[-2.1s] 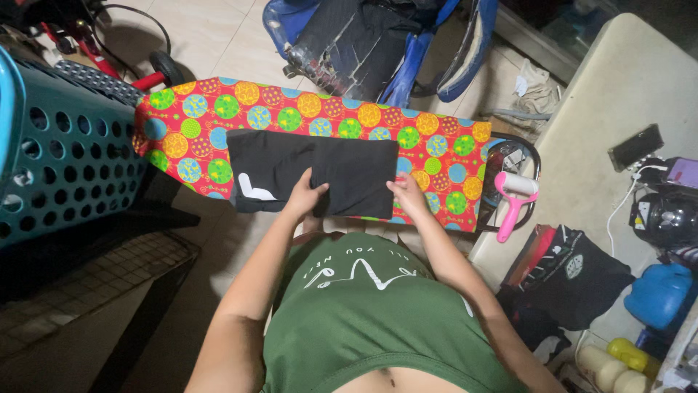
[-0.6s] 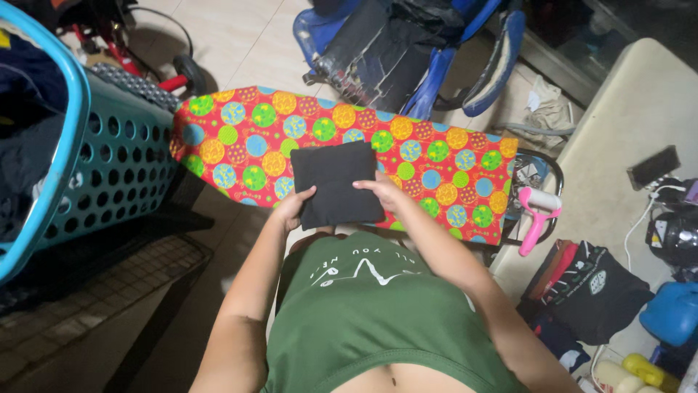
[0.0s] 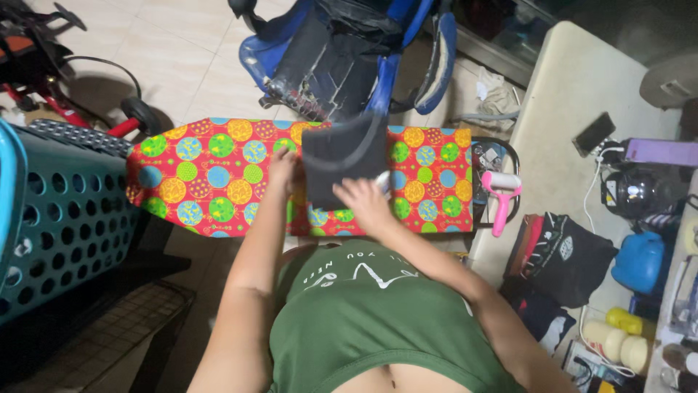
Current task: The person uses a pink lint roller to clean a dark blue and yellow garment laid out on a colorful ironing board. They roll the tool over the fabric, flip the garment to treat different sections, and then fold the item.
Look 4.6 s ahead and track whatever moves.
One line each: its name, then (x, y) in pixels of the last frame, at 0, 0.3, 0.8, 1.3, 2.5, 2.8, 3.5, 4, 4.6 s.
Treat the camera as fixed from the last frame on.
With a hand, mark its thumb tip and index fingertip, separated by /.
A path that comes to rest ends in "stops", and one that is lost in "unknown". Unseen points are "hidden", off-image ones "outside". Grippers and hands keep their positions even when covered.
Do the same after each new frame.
black T-shirt with gray collar: (345, 164) (345, 174) (350, 172) (342, 174) (417, 222) (473, 279) (554, 339) (545, 321) (545, 321)
left hand: (295, 146)/(293, 143) (317, 185)/(310, 192) (317, 175)/(311, 172) (316, 187)/(306, 187) (416, 209)/(412, 203) (500, 267)/(490, 263) (563, 312)/(564, 298) (527, 303)/(528, 296) (287, 235)/(284, 227)
right hand: (354, 211)/(336, 190) (369, 196)/(374, 182) (382, 175)/(389, 171) (375, 181)/(382, 179) (455, 231)/(446, 224) (507, 300)/(490, 290) (539, 352)/(536, 352) (528, 337)/(523, 337) (348, 246)/(346, 226)

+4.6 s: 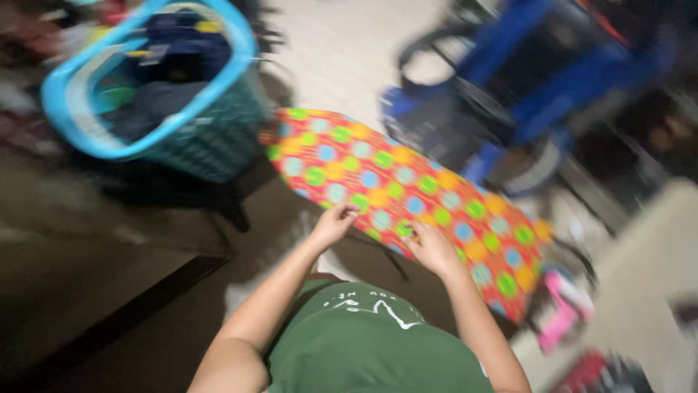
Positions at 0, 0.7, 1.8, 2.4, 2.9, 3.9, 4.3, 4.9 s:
dark blue and yellow garment: (183, 49) (134, 38) (233, 95) (385, 203) (453, 263) (434, 259) (406, 229) (384, 168)
left hand: (356, 215)/(357, 209) (125, 125)/(125, 126) (245, 128)/(239, 108) (322, 197)/(333, 167) (410, 224)/(414, 181) (360, 201)/(363, 195) (359, 189)/(360, 189) (332, 120)/(330, 116)
right hand: (403, 239)/(408, 225) (173, 80)/(168, 64) (327, 121)/(304, 93) (466, 197)/(470, 197) (532, 223)/(513, 220) (476, 233)/(498, 212) (480, 246)/(479, 235) (495, 249)/(500, 243)

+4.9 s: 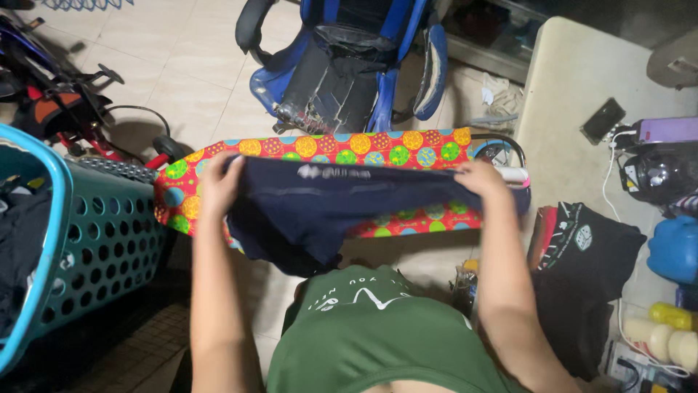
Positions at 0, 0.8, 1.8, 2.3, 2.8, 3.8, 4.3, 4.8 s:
dark blue and yellow garment: (333, 202) (351, 165) (383, 177) (398, 183) stops
pink lint roller: (515, 180) (515, 180) (497, 177) (412, 171) (393, 182) (418, 211) stops
left hand: (240, 159)/(236, 155) (320, 190)/(307, 169) (319, 197)/(307, 180) (356, 172)/(344, 162) (388, 165)/(384, 151) (409, 197)/(417, 179) (408, 199)/(417, 182) (415, 198)/(412, 190)
right hand: (459, 180)/(460, 172) (461, 175)/(479, 172) (499, 190)/(513, 187) (439, 186)/(442, 176) (437, 195)/(430, 179) (469, 209)/(461, 200) (468, 214)/(456, 203) (467, 215)/(455, 205)

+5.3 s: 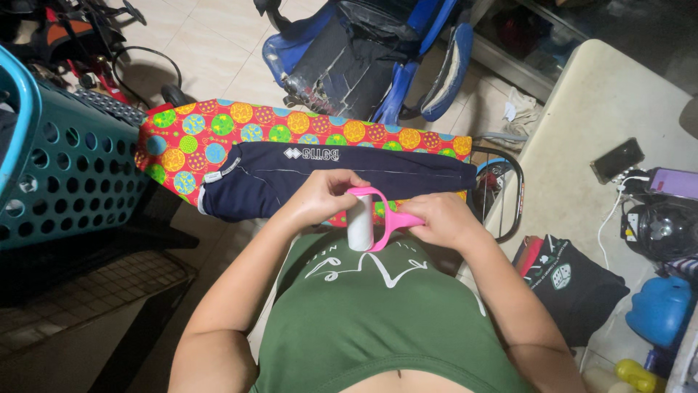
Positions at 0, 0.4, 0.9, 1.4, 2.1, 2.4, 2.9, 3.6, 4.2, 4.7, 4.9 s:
pink lint roller: (373, 219) (379, 215) (380, 217) (377, 218) (376, 218) (387, 216) (467, 203) (535, 282) outside outside outside
white lint roller sheet: hidden hidden (367, 217) (363, 217) (352, 206) (351, 197) (335, 216) (493, 293) hidden hidden hidden
left hand: (354, 200)/(366, 190) (349, 191)/(362, 175) (355, 196)/(353, 197) (352, 199)/(346, 203) (339, 191)/(339, 190) (329, 188)/(333, 191) (287, 166)/(292, 179) (494, 285)/(505, 283) outside outside outside
right hand: (412, 228)/(401, 215) (417, 229)/(408, 217) (419, 234)/(415, 220) (416, 239)/(412, 222) (414, 237)/(411, 223) (421, 233)/(417, 220) (464, 237)/(472, 226) (495, 298)/(507, 288) outside outside outside

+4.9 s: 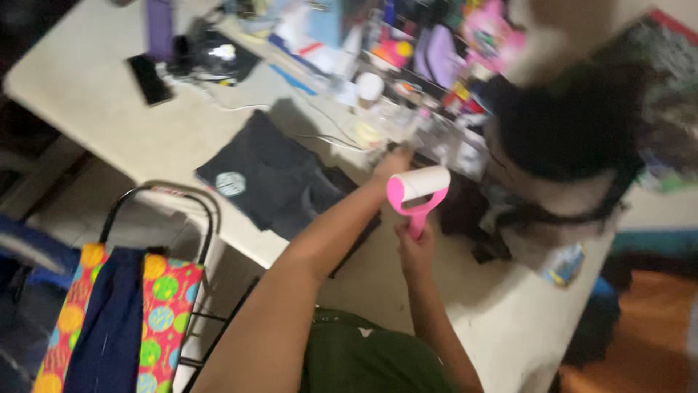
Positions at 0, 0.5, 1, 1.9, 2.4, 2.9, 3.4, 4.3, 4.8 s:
dark blue and yellow garment: (111, 324) (111, 324) (111, 324) (111, 324) outside outside outside outside outside
pink lint roller: (418, 194) (266, 246) outside outside outside outside (137, 303) (135, 329) outside
left hand: (417, 170)/(413, 155) (304, 253)/(305, 240) outside outside outside outside outside outside outside
right hand: (398, 228)/(405, 228) (284, 273)/(281, 266) outside outside outside outside (127, 305)/(131, 289) (131, 323)/(140, 301) outside/(149, 381)

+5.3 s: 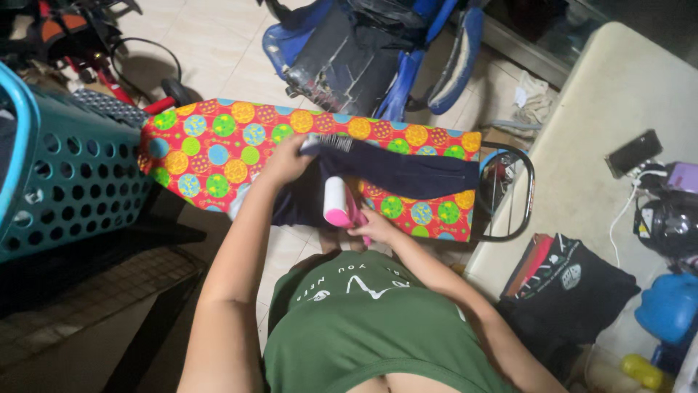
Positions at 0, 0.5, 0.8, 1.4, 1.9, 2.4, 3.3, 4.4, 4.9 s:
dark blue and yellow garment: (333, 169) (313, 181) (349, 167) (345, 173) (346, 164) (338, 176) (330, 167) (323, 178) (334, 173)
pink lint roller: (344, 205) (361, 203) (403, 139) (422, 200) (483, 118) (442, 197) (246, 166) (284, 145) (403, 159)
left hand: (311, 156)/(307, 143) (260, 126)/(250, 118) (267, 94)/(263, 82) (278, 176)/(248, 169) (227, 110)/(237, 110) (238, 191)/(232, 189) (229, 195)/(226, 196) (279, 192)/(258, 194) (277, 190)/(258, 188)
right hand: (349, 234)/(346, 212) (379, 225)/(372, 215) (430, 148)/(422, 139) (425, 219)/(434, 211) (474, 154)/(482, 144) (461, 217)/(461, 204) (253, 173)/(265, 172) (293, 149)/(302, 150) (414, 164)/(420, 166)

